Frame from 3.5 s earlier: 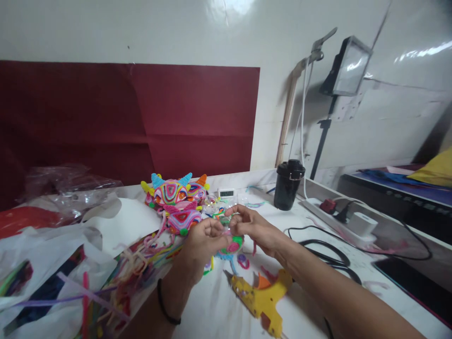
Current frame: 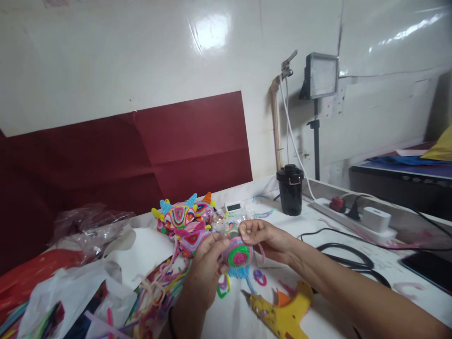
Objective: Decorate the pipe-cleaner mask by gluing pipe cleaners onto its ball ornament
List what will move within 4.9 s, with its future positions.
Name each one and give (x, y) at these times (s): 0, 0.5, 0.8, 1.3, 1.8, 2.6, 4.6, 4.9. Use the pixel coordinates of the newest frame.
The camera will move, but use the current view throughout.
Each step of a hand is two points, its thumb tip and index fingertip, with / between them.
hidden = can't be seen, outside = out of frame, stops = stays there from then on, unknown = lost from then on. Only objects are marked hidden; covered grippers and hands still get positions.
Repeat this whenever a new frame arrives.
clear ball ornament with coiled pipe cleaners: (237, 250) (236, 252) (231, 253) (221, 245) (220, 250) (222, 251) (216, 256) (218, 256)
yellow hot glue gun: (281, 316) (281, 316) (281, 316) (281, 316) (281, 316) (281, 316) (284, 333) outside
left hand: (230, 239)/(225, 241) (231, 240)/(225, 238) (229, 242)/(224, 238) (220, 238)/(215, 234) (222, 241)/(214, 232) (224, 241)/(216, 233) (218, 249)/(213, 242) (219, 249)/(213, 241)
right hand: (243, 242)/(245, 239) (243, 243)/(243, 238) (240, 243)/(233, 232) (242, 225)/(241, 215) (229, 248)/(220, 243) (230, 247)/(224, 250) (309, 334)/(268, 315) (298, 334)/(268, 318)

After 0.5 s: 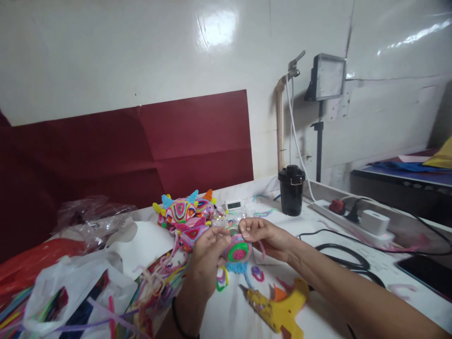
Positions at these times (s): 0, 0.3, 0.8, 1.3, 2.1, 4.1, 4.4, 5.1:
clear ball ornament with coiled pipe cleaners: (237, 247) (232, 248) (222, 240) (221, 244) (222, 245) (216, 251) (218, 251) (221, 254)
yellow hot glue gun: (278, 312) (278, 312) (278, 312) (278, 312) (278, 312) (280, 324) (280, 331) (272, 308)
left hand: (231, 235)/(225, 233) (230, 237)/(225, 233) (221, 233)/(215, 229) (223, 235)/(215, 227) (225, 235)/(218, 228) (218, 244)/(213, 237) (219, 243)/(214, 236) (222, 247)/(218, 240)
right hand: (243, 239)/(243, 234) (241, 239)/(234, 228) (243, 221)/(242, 212) (229, 242)/(221, 237) (231, 241)/(225, 245) (303, 326)/(264, 307) (293, 325)/(265, 310) (296, 311)/(260, 282)

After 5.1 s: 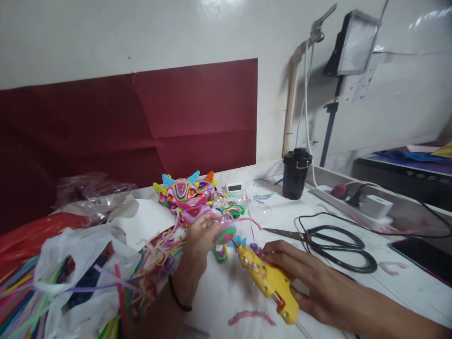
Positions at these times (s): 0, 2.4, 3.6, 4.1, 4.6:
clear ball ornament with coiled pipe cleaners: (222, 231) hidden (210, 219) (213, 221) (216, 223)
yellow hot glue gun: (270, 279) (261, 295) stops
right hand: (292, 281)/(260, 256) (269, 250)/(252, 238) (227, 209)/(221, 201) (225, 218)/(220, 201) (226, 216)/(220, 200)

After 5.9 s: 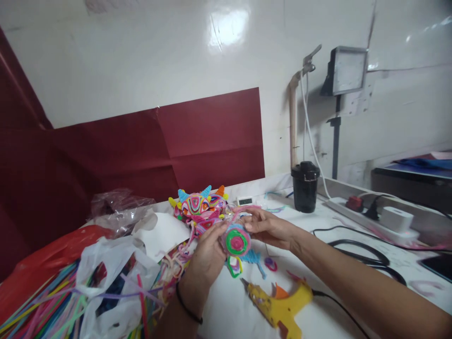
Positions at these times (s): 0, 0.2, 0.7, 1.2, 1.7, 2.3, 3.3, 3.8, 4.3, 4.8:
clear ball ornament with coiled pipe cleaners: (237, 238) (235, 238) (235, 238) (238, 240) (244, 247) (246, 249) (247, 249) (247, 250) (245, 247) (233, 237)
yellow hot glue gun: (278, 309) (278, 309) (275, 311) (294, 292) (290, 272) (293, 270) (297, 263) (290, 251) (283, 240) (277, 229)
left hand: (231, 223)/(230, 222) (227, 224)/(226, 221) (230, 225)/(229, 225) (232, 228)/(230, 226) (242, 231)/(240, 228) (246, 233)/(243, 230) (246, 233)/(244, 231) (246, 233)/(243, 231) (243, 230)/(241, 229) (228, 222)/(226, 220)
right hand: (246, 228)/(236, 213) (261, 242)/(253, 227) (297, 320)/(270, 309) (317, 309)/(295, 292) (307, 283)/(292, 269) (309, 281)/(298, 265) (309, 271)/(307, 256) unknown

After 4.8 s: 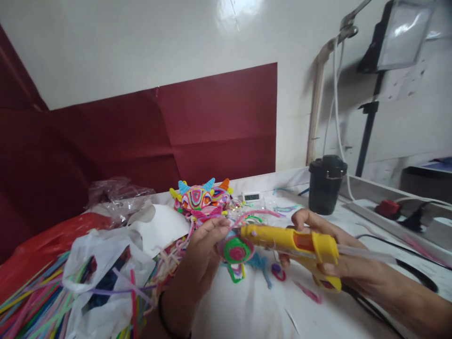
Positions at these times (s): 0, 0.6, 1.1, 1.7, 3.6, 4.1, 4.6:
clear ball ornament with coiled pipe cleaners: (236, 246) (236, 247) (235, 248) (237, 248) (209, 228) (230, 233) (234, 234)
yellow hot glue gun: (295, 243) (296, 232) (299, 230) (299, 233) hidden (273, 329) (273, 329)
left hand: (231, 226)/(228, 223) (230, 226)/(228, 225) (228, 227)/(226, 224) (231, 228)/(229, 225) (211, 224)/(206, 218) (231, 235)/(222, 226) (233, 235)/(225, 226)
right hand: (327, 273)/(300, 232) (322, 247)/(295, 219) (325, 244)/(298, 217) (325, 248)/(295, 220) unknown

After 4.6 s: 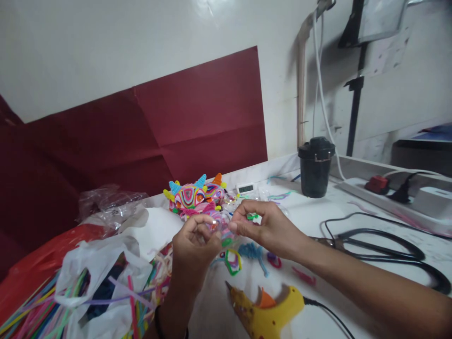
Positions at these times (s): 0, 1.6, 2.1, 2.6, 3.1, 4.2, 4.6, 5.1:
clear ball ornament with coiled pipe cleaners: (221, 231) (231, 239) (236, 238) (239, 237) (240, 239) (235, 247) (230, 243) (232, 245)
left hand: (220, 232)/(213, 223) (226, 235)/(220, 229) (224, 228)/(223, 226) (235, 231)/(224, 219) (232, 228)/(231, 224) (232, 240)/(223, 222) (227, 234)/(215, 218) (229, 235)/(217, 219)
right hand: (230, 225)/(237, 229) (234, 228)/(236, 224) (238, 226)/(241, 222) (237, 224)/(239, 222) (237, 227)/(241, 226) (236, 237)/(231, 226) (234, 232)/(235, 230) (235, 230)/(234, 238)

